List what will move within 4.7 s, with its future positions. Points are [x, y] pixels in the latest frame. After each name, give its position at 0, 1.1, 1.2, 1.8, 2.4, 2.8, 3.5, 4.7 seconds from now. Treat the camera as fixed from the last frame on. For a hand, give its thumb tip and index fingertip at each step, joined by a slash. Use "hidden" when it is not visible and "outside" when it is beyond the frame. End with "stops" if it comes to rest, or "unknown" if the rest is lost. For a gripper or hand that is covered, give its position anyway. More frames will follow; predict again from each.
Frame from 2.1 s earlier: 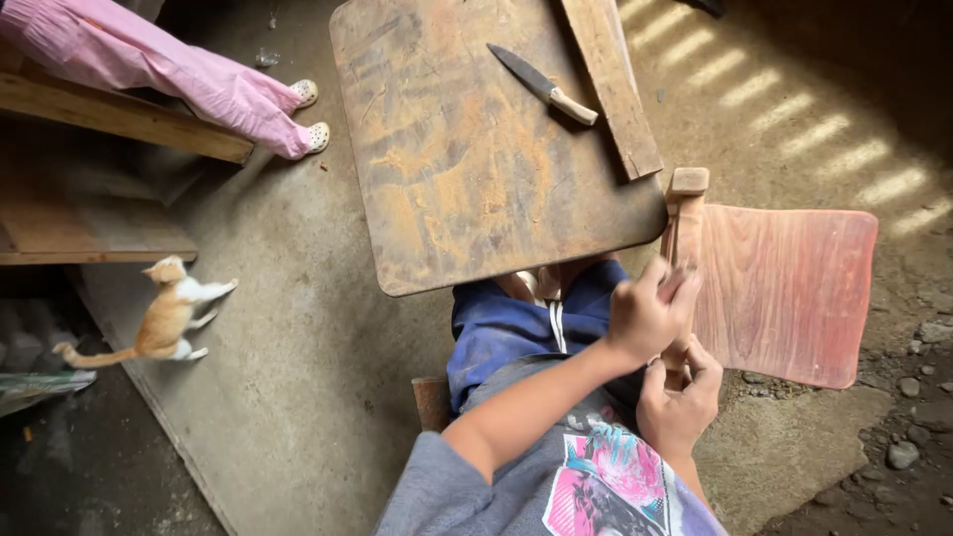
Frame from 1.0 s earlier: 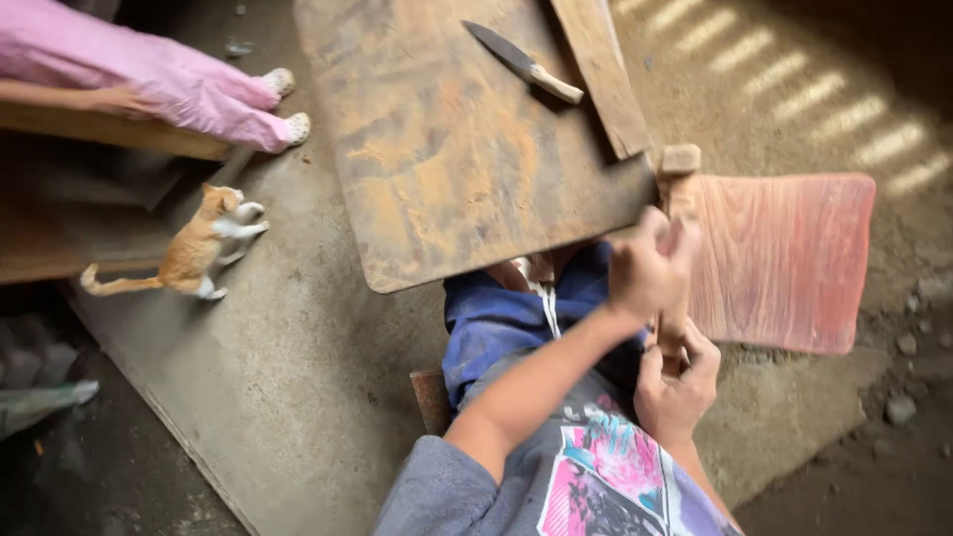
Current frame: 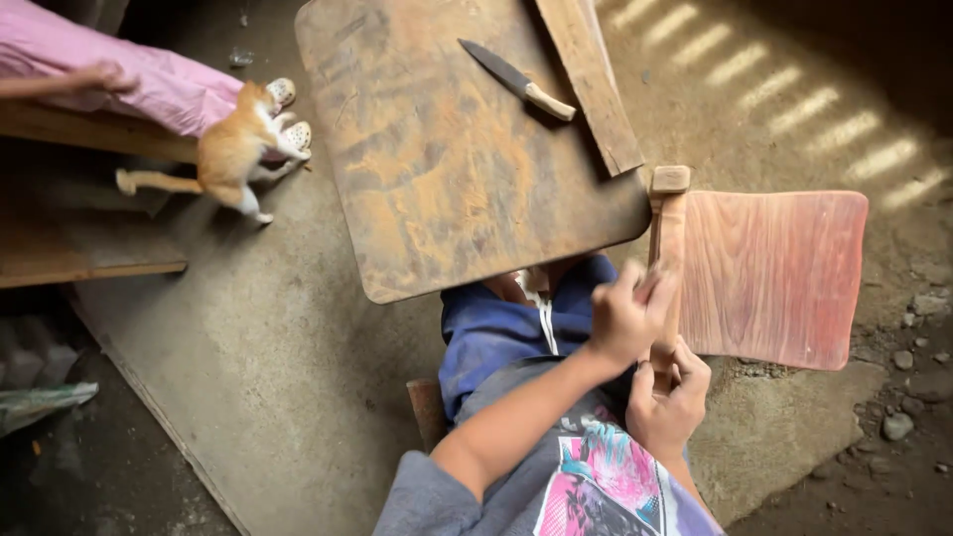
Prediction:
small wooden chair with reddish panel: [725, 275] [720, 268] [718, 263] [716, 267] [709, 263] [713, 272] [711, 279] [710, 281]
folded reddish sandpaper: [648, 283] [649, 246] [645, 270] [641, 234] [645, 294] [659, 276] [675, 290] [626, 208]
left hand: [669, 276]/[640, 296] [667, 238]/[644, 260] [666, 260]/[640, 285] [659, 231]/[635, 250] [666, 279]/[638, 297] [676, 275]/[654, 283] [685, 291]/[671, 286] [628, 213]/[619, 211]

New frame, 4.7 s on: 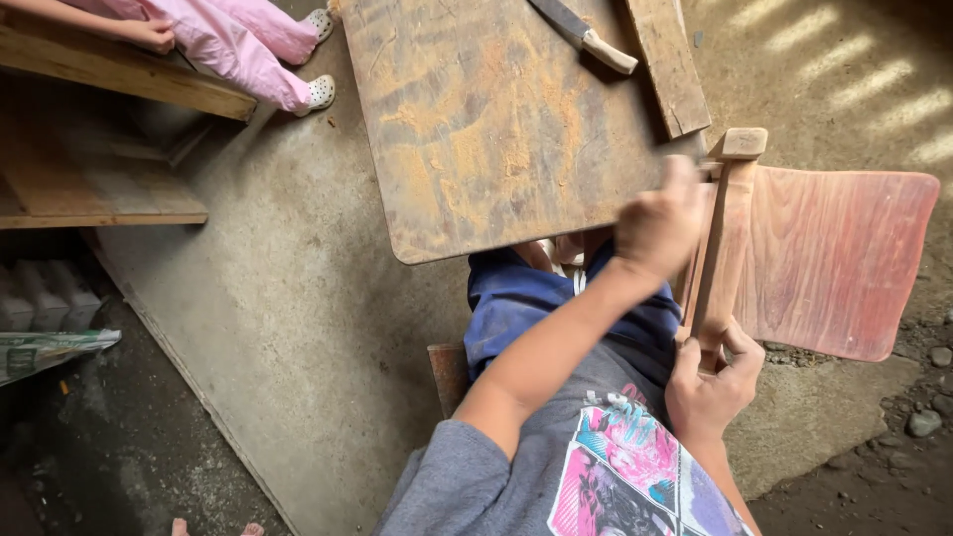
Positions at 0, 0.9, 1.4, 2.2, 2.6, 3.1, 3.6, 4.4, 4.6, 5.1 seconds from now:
small wooden chair with reddish panel: [782, 261] [803, 231] [798, 232] [807, 244] [800, 243] [794, 232] [793, 220] [730, 228] [731, 228] [772, 228]
folded reddish sandpaper: [697, 176] [693, 257] [727, 256] hidden hidden [711, 201] [650, 252] [775, 218] [783, 194] [898, 265]
left hand: [698, 181]/[689, 178] [713, 253]/[692, 268] [759, 248]/[719, 264] [767, 227]/[773, 238] [749, 197]/[714, 216] [730, 207]/[696, 217] [627, 228]/[624, 241] [730, 303]/[698, 211] [730, 303]/[696, 212] [749, 306]/[703, 236]
right hand: [700, 342]/[728, 328] [704, 331]/[734, 323] [702, 331]/[733, 325] [708, 335]/[736, 331] [702, 336]/[731, 334] [702, 335]/[729, 332] [706, 333]/[749, 319] [764, 200]/[766, 209] [759, 185]/[786, 167] [938, 228]/[927, 253]

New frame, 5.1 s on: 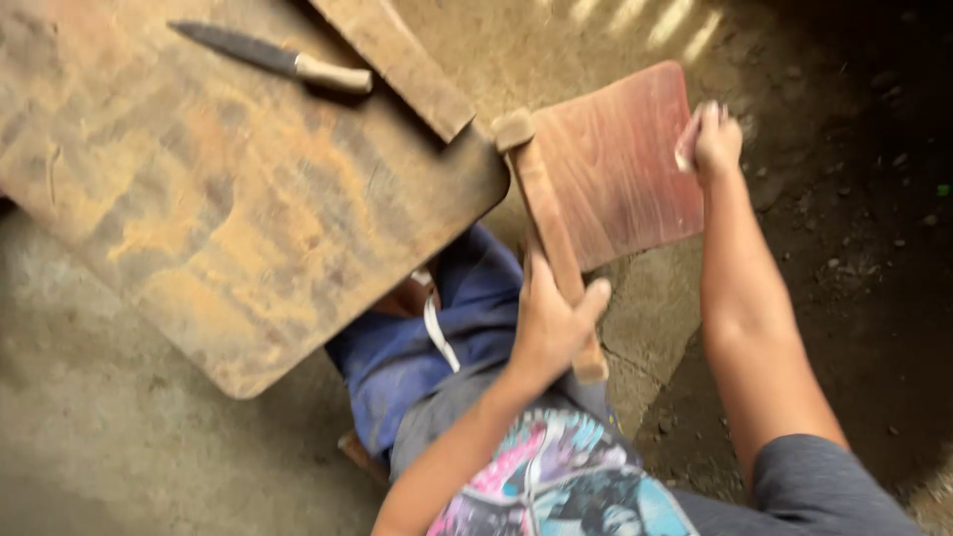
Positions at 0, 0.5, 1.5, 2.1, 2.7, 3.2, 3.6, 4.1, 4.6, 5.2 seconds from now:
small wooden chair with reddish panel: [584, 194] [579, 180] [646, 221] [620, 213] [620, 217] [623, 213] [624, 208] [622, 211] [634, 211] [627, 235]
folded reddish sandpaper: [689, 141] [687, 189] [798, 185] [760, 79] [765, 115] [760, 93] [766, 101] [759, 101] [769, 95] [760, 118]
left hand: [604, 285]/[530, 225] [584, 279]/[529, 200] [673, 128]/[678, 152] [700, 122]/[682, 147] [706, 123]/[680, 146] [679, 121]/[678, 143] [714, 121]/[678, 142] [688, 119]/[679, 145] [694, 120]/[679, 139] [575, 197]/[573, 178]
right hand: [702, 99]/[703, 121] [698, 156]/[692, 175] [803, 167]/[803, 168] [746, 63]/[759, 85] [739, 113]/[768, 112] [744, 76]/[765, 87] [741, 96]/[768, 96] [744, 84]/[769, 98] [799, 39]/[798, 47] [742, 109]/[778, 120]

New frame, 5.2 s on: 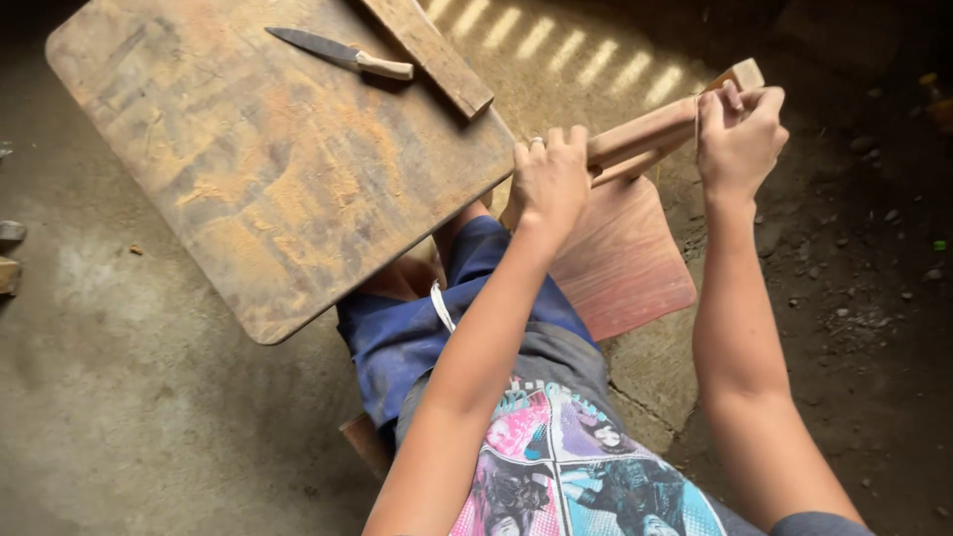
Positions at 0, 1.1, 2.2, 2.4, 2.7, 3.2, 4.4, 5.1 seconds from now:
small wooden chair with reddish panel: [622, 208] [582, 189] [577, 233] [577, 233] [577, 233] [577, 233] [577, 233] [618, 207]
folded reddish sandpaper: [727, 101] [670, 113] [474, 176] [428, 143] [417, 162] [427, 186] [585, 182] [664, 104]
left hand: [578, 165]/[576, 145] [619, 139]/[621, 130] [482, 218]/[485, 185] [412, 166]/[418, 161] [406, 190]/[412, 191] [422, 214]/[375, 151] [592, 175]/[569, 150] [609, 151]/[612, 149]
right hand: [712, 94]/[741, 103] [662, 106]/[679, 130] [482, 154]/[478, 116] [495, 119]/[487, 68] [453, 190]/[456, 167] [445, 199]/[462, 198] [603, 201]/[611, 192] [663, 126]/[672, 133]

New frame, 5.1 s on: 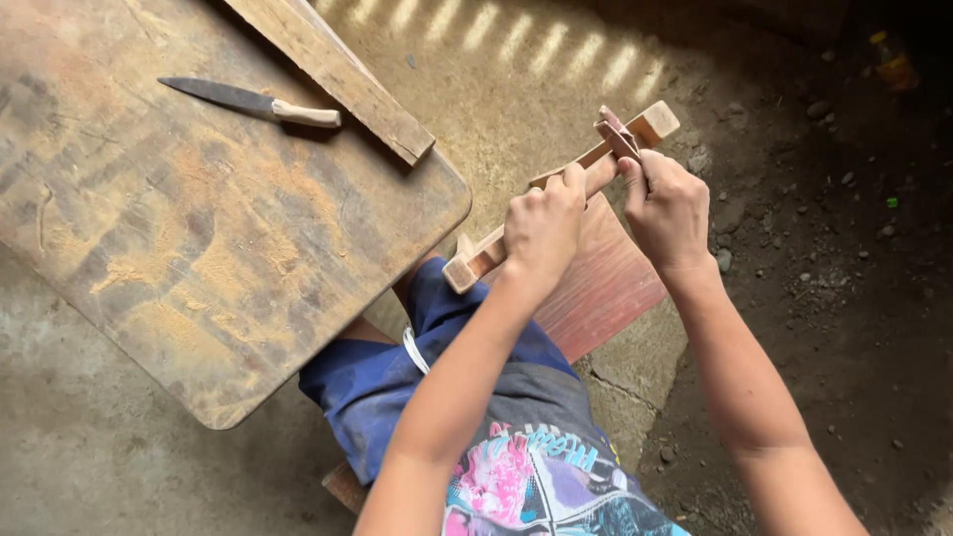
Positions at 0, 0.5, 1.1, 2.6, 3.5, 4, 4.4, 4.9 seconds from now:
folded reddish sandpaper: [619, 137] [636, 158] [632, 158] [623, 140] [614, 174] [622, 129] [627, 131] [626, 163]
left hand: [567, 192]/[570, 191] [569, 187]/[574, 186] [576, 188]/[573, 186] [588, 195]/[574, 192] [580, 182]/[573, 188] [569, 187]/[574, 191] [563, 197]/[572, 195] [572, 183]/[572, 189]
right hand: [621, 162]/[631, 167] [625, 186]/[636, 214] [628, 185]/[645, 222] [636, 167]/[613, 127] [624, 196]/[638, 216] [622, 152]/[642, 164] [617, 152]/[639, 168] [630, 190]/[640, 207]

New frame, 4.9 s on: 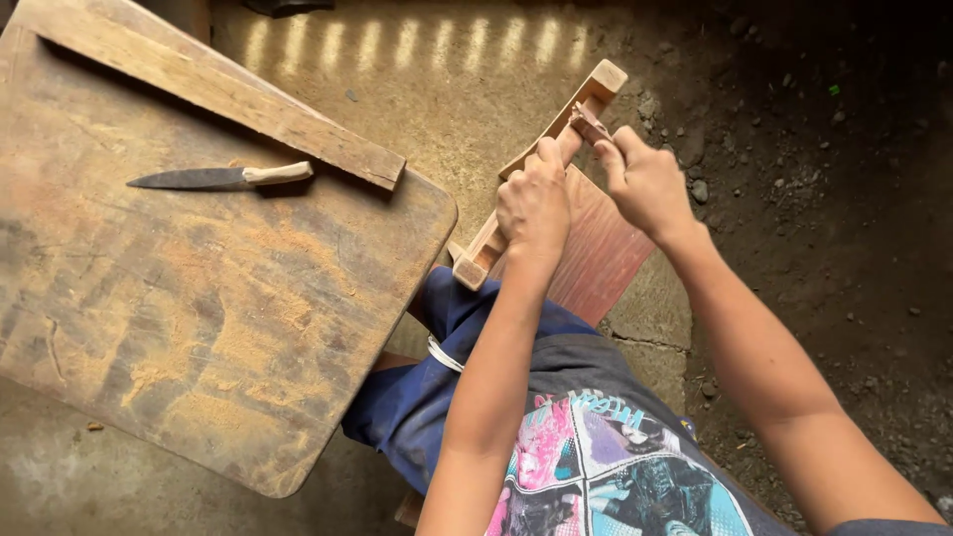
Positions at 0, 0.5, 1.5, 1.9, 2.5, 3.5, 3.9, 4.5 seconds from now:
folded reddish sandpaper: [591, 127] [592, 103] [603, 110] [591, 97] [611, 113] [597, 98] [583, 91] [617, 122]
left hand: [547, 161]/[549, 166] [545, 160]/[546, 162] [555, 171]/[549, 164] [557, 149]/[562, 146] [559, 149]/[565, 147] [558, 148]/[565, 147] [551, 145]/[558, 147] [560, 143]/[564, 147]
right hand: [602, 149]/[616, 162] [598, 127]/[606, 141] [615, 130]/[617, 121] [603, 118]/[611, 121] [625, 135]/[632, 138] [608, 111]/[635, 136] [591, 105]/[617, 130] [629, 136]/[634, 159]

